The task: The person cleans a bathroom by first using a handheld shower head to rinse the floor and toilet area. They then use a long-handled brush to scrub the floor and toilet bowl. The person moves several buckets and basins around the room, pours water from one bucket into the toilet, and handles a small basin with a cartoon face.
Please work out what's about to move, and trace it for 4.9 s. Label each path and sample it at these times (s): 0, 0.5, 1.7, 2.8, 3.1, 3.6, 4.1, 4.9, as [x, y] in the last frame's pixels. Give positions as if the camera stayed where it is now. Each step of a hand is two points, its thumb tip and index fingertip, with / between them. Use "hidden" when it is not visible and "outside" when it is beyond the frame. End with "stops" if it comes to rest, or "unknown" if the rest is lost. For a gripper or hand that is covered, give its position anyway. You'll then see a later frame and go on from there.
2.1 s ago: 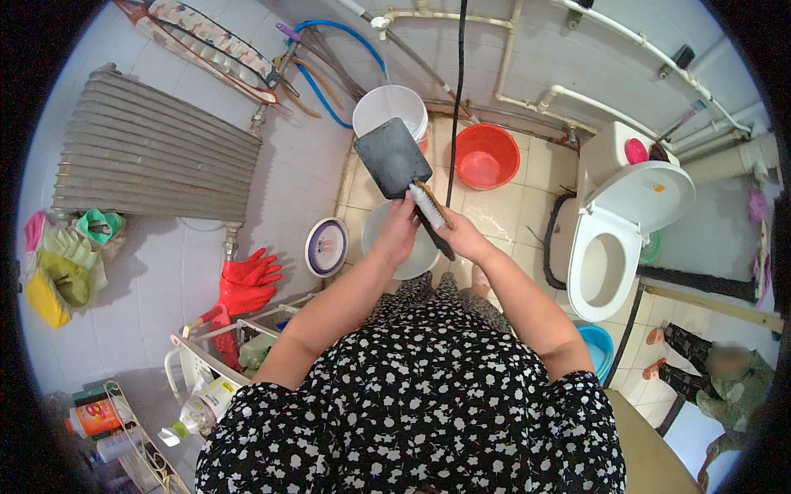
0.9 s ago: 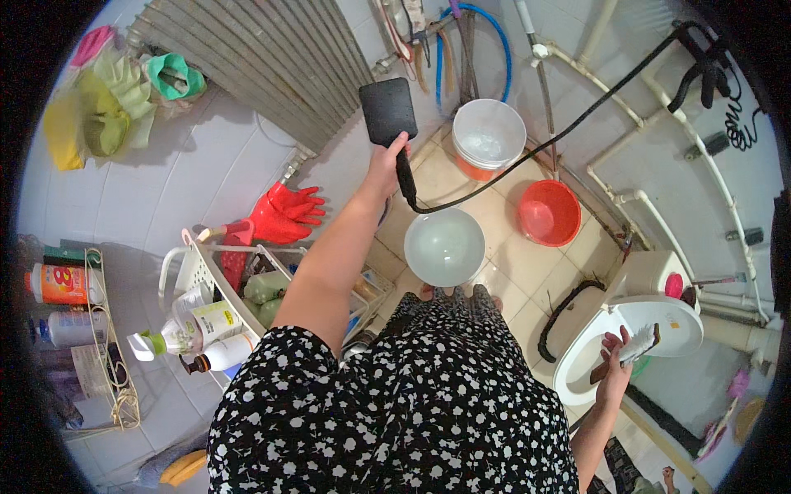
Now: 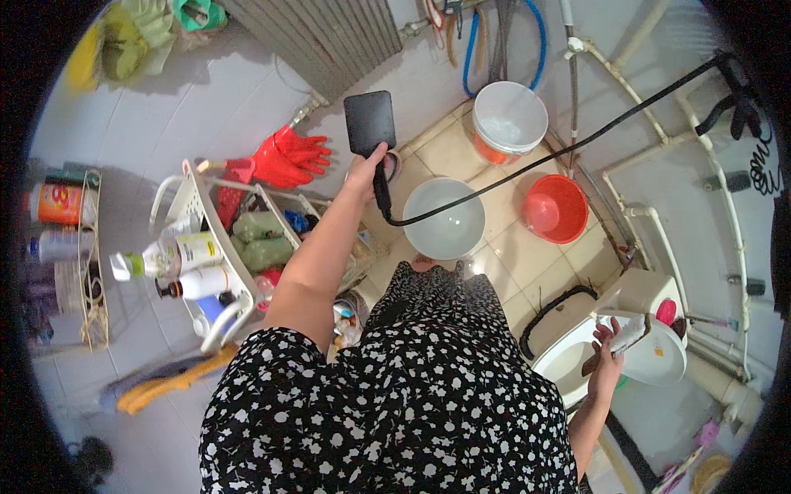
black handheld shower head: [371, 128] [341, 212] [390, 169] [573, 325] [571, 322] [551, 369] [531, 396] [524, 399]
wooden scrub brush with white bristles: [627, 337] [626, 315] [542, 450] [513, 490] [488, 488] [400, 472] [423, 474] outside
left hand: [386, 145]/[384, 152] [357, 224]/[358, 234] [401, 187]/[405, 192] [554, 339]/[551, 322] [554, 323]/[567, 303] [541, 352]/[563, 350] [521, 380]/[537, 379] [509, 386]/[528, 381]
right hand: [607, 335]/[611, 320] [611, 319]/[610, 305] [528, 444]/[537, 432] [509, 484]/[516, 479] [481, 479]/[492, 478] [404, 460]/[411, 461] [416, 464]/[423, 465] [464, 491]/[470, 493]

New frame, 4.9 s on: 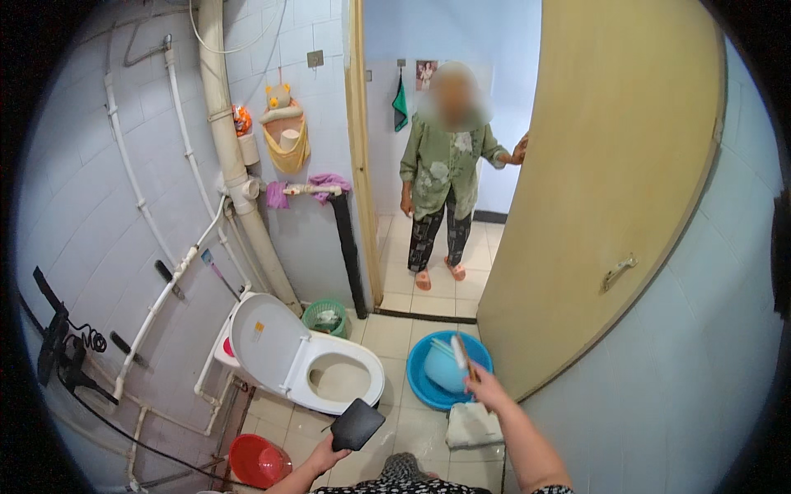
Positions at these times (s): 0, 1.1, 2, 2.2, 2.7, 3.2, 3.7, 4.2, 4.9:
black handheld shower head: [355, 427] [280, 440] [322, 426] [302, 423] [289, 395] [280, 373] [302, 358] stops
wooden scrub brush with white bristles: [463, 357] [461, 379] [509, 403] [485, 392] [434, 328] [451, 281] [466, 290] [461, 280] [451, 304]
left hand: [351, 452]/[341, 437] [292, 463]/[278, 450] [325, 449]/[310, 439] [311, 446]/[297, 436] [293, 417]/[285, 406] [290, 395]/[280, 383] [311, 380]/[299, 368] [311, 378]/[301, 369] [308, 382]/[298, 376]
right hand: [467, 380]/[467, 368] [468, 404]/[467, 388] [512, 426]/[510, 415] [493, 415]/[489, 400] [441, 348]/[443, 335] [459, 297]/[456, 289] [472, 297]/[470, 291] [469, 290]/[466, 285] [454, 315]/[454, 310]

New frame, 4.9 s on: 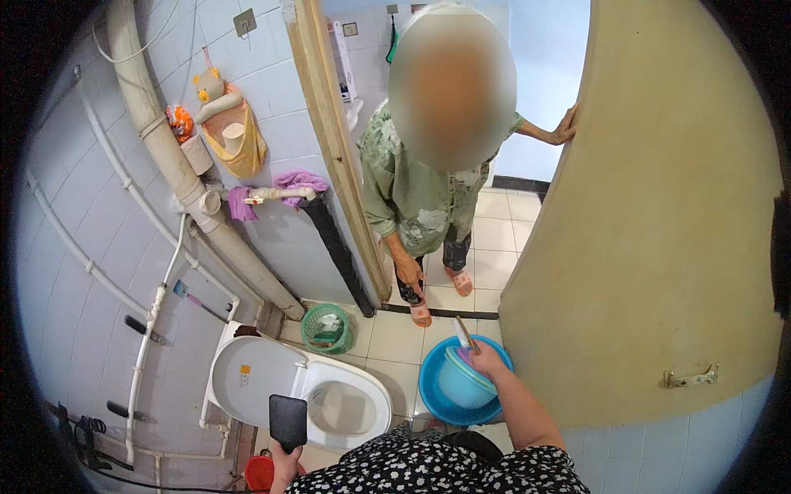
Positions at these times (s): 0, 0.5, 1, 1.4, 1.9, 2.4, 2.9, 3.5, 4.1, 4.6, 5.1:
black handheld shower head: [288, 422] [282, 425] [285, 424] [285, 423] [284, 424] [287, 424] [283, 418] [289, 406] [289, 432] [242, 486] outside
wooden scrub brush with white bristles: [466, 336] [459, 347] [464, 340] [466, 362] [468, 313] [472, 315] [473, 333] [466, 336] [466, 350] [447, 355] [394, 410]
left hand: [299, 446]/[289, 436] [296, 446]/[285, 436] [298, 447]/[288, 438] [298, 447]/[288, 437] [296, 447]/[286, 436] [300, 447]/[291, 436] [298, 441]/[287, 429] [301, 434]/[290, 417] [299, 458]/[287, 448] outside outside
right hand: [469, 352]/[469, 342] [466, 362]/[466, 350] [462, 357]/[467, 348] [476, 379]/[470, 363] [477, 330]/[474, 319] [479, 332]/[476, 320] [471, 349]/[477, 341] [466, 353]/[471, 343] [480, 369]/[478, 353] [465, 370]/[460, 355] [418, 423]/[409, 406]

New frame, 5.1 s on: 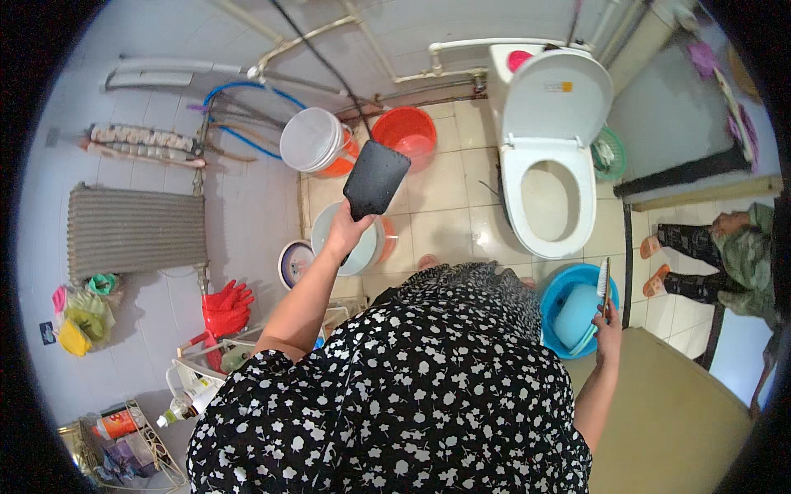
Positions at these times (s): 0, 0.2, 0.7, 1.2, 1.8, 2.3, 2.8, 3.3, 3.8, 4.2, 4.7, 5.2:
black handheld shower head: [374, 183] [335, 194] [288, 198] [271, 171] [225, 130] [184, 71] hidden hidden hidden hidden hidden hidden
wooden scrub brush with white bristles: [604, 285] [583, 265] [558, 231] [460, 91] outside outside outside outside outside outside [410, 15] outside
left hand: [371, 215]/[362, 197] [337, 225]/[327, 210] [302, 220]/[294, 216] [292, 189]/[282, 188] [246, 141]/[238, 137] [201, 86]/[192, 81] outside unknown
right hand: [598, 316]/[609, 299] [574, 298]/[585, 277] [552, 262]/[560, 239] [465, 95]/[454, 75] outside outside outside outside outside outside [397, 5]/[390, 1] [478, 7]/outside

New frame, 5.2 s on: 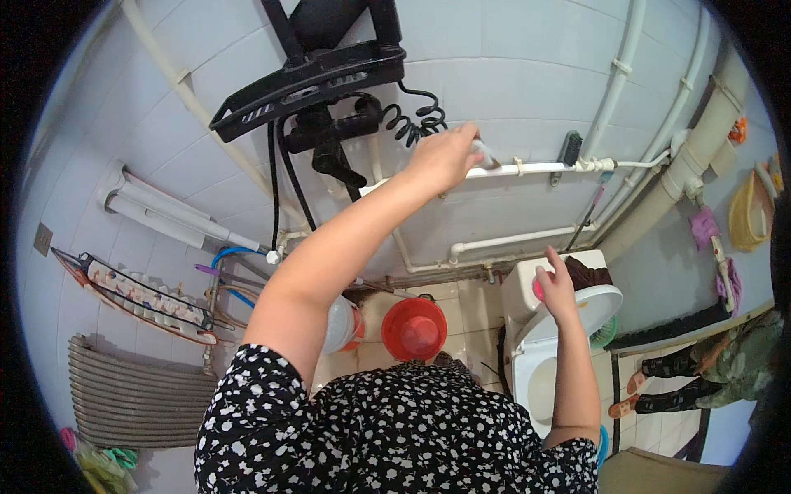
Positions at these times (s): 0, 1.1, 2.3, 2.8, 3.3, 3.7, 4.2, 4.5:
red plastic bucket: [414, 330] [414, 330] [414, 330] [414, 329] [445, 357] [454, 367] [448, 371] [448, 371]
left hand: [481, 161]/[472, 143] [389, 382]/[386, 380] [373, 461]/[363, 470] [373, 463]/[367, 470] [382, 462]/[375, 468] [357, 455]/[350, 459] [355, 457]/[356, 460] [351, 449]/[351, 450]
right hand: [537, 271]/[546, 252] [480, 328]/[473, 316] [418, 398]/[424, 394] [437, 343]/[436, 345] [469, 370]/[469, 370] [472, 382]/[477, 381] [384, 406]/[374, 394] [389, 402]/[380, 388]

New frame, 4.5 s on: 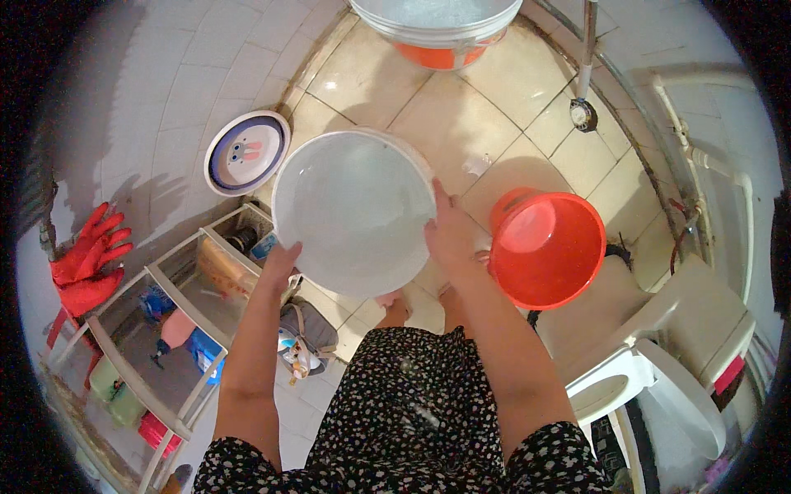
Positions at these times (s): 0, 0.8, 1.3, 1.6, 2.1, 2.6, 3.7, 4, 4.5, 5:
white bucket with orange label: [355, 214] [430, 179] stops
long-handled purple floor brush: hidden hidden hidden hidden hidden [219, 18] [294, 307] [274, 390] [318, 414] [297, 448]
left hand: [300, 244]/[300, 239] [356, 216]/[347, 198] [318, 199]/[338, 198] unknown
right hand: [435, 223]/[441, 182] [551, 253]/[562, 217] [625, 400]/[642, 356] [644, 424]/[682, 367] outside/[655, 480] outside/[697, 457] outside outside outside outside

